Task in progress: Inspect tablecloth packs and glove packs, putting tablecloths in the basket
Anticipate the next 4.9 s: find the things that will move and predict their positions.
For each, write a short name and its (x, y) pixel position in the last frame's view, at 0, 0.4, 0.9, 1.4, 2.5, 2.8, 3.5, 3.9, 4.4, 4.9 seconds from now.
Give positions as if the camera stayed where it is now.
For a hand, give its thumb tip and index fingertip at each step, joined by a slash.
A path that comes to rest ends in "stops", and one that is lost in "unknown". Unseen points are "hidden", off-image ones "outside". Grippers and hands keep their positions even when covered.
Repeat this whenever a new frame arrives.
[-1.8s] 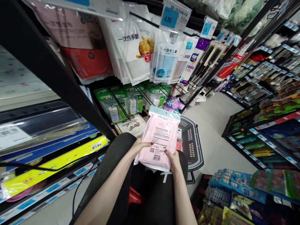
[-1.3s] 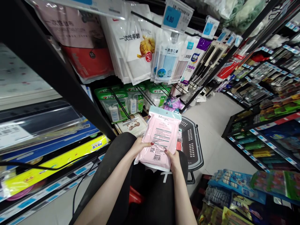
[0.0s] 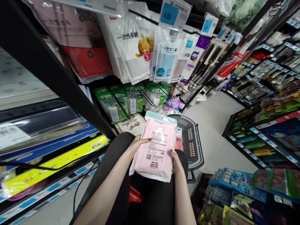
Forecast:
pink and red tablecloth pack: (155, 147) (155, 150) (155, 150) (155, 150) (153, 157) (153, 157) (153, 158) (154, 157) (157, 146) (156, 146)
left hand: (150, 140)/(152, 137) (153, 142)/(153, 140) (153, 142)/(153, 141) (153, 143)/(153, 141) (151, 139)/(153, 137) (151, 139)/(153, 138) (152, 140)/(152, 140) (152, 141)/(154, 138) (154, 145)/(154, 138) (154, 145)/(154, 140)

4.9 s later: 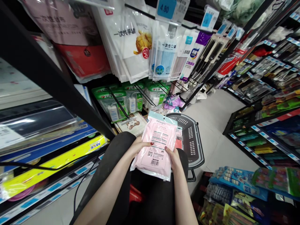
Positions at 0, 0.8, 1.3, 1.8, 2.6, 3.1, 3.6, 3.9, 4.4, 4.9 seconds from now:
pink and red tablecloth pack: (156, 146) (157, 145) (157, 143) (161, 138) (161, 139) (161, 138) (164, 138) (163, 131) (159, 132) (160, 136)
left hand: (153, 145)/(154, 139) (153, 145)/(153, 139) (153, 144)/(154, 138) (153, 147)/(155, 139) (153, 149)/(156, 140) (153, 149)/(155, 141) (153, 146)/(152, 134) (158, 148)/(160, 135) (152, 145)/(153, 137) (154, 148)/(154, 140)
right hand: (166, 148)/(165, 143) (165, 148)/(165, 143) (166, 146)/(166, 142) (172, 146)/(170, 141) (166, 149)/(167, 142) (165, 149)/(166, 142) (165, 147)/(168, 141) (157, 150)/(162, 139) (170, 146)/(170, 140) (168, 149)/(167, 146)

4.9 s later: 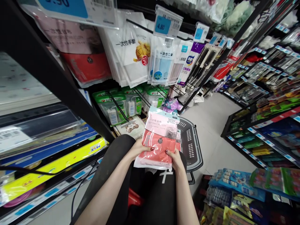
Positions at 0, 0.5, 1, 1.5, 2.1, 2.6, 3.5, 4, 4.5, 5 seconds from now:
pink and red tablecloth pack: (158, 138) (158, 139) (157, 140) (154, 153) (154, 154) (154, 154) (153, 160) (153, 160) (158, 148) (157, 145)
right hand: (166, 151)/(166, 148) (165, 150)/(165, 147) (165, 152)/(164, 147) (168, 148)/(167, 146) (166, 149)/(166, 148) (166, 149)/(165, 147) (166, 148)/(166, 146) (166, 148)/(165, 146) (175, 145)/(173, 142) (168, 147)/(168, 144)

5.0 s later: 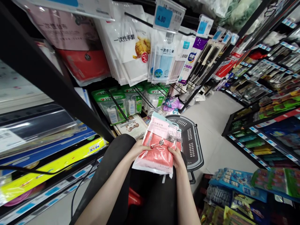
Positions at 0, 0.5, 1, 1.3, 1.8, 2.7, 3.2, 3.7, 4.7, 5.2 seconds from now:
pink and red tablecloth pack: (157, 145) (157, 145) (158, 144) (158, 140) (159, 139) (163, 137) (165, 136) (164, 133) (166, 132) (166, 131)
right hand: (168, 148)/(168, 144) (168, 148)/(169, 144) (168, 148)/(169, 144) (169, 150)/(168, 144) (169, 151)/(169, 143) (168, 152)/(168, 146) (173, 150)/(173, 144) (168, 159)/(170, 150) (167, 159)/(168, 151) (167, 159)/(168, 151)

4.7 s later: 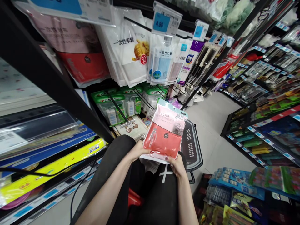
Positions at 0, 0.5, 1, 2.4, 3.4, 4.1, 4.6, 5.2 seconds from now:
pink and red tablecloth pack: (165, 132) (165, 132) (158, 138) (160, 144) (157, 151) (157, 150) (156, 155) (155, 158)
right hand: (166, 159)/(167, 151) (166, 159)/(167, 151) (167, 163)/(166, 153) (168, 158)/(167, 152) (169, 154)/(167, 150) (168, 154)/(167, 150) (172, 154)/(171, 152) (169, 153)/(168, 151)

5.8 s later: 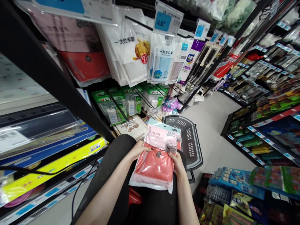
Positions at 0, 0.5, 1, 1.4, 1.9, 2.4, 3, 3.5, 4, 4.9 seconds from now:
pink and red tablecloth pack: (155, 157) (154, 160) (153, 163) (153, 163) (153, 169) (153, 170) (153, 153) (156, 145) (157, 147) (158, 149)
left hand: (153, 151)/(155, 146) (153, 145)/(154, 142) (152, 145)/(153, 141) (152, 146)/(152, 142) (151, 143)/(152, 139) (152, 145)/(152, 142) (152, 153)/(159, 142) (148, 142)/(152, 138) (153, 148)/(153, 141) (152, 149)/(155, 141)
right hand: (169, 153)/(168, 150) (172, 151)/(169, 149) (167, 152)/(166, 149) (167, 152)/(166, 149) (171, 151)/(168, 149) (169, 151)/(167, 148) (156, 141)/(160, 135) (168, 152)/(167, 145) (166, 152)/(166, 146) (168, 148)/(168, 146)

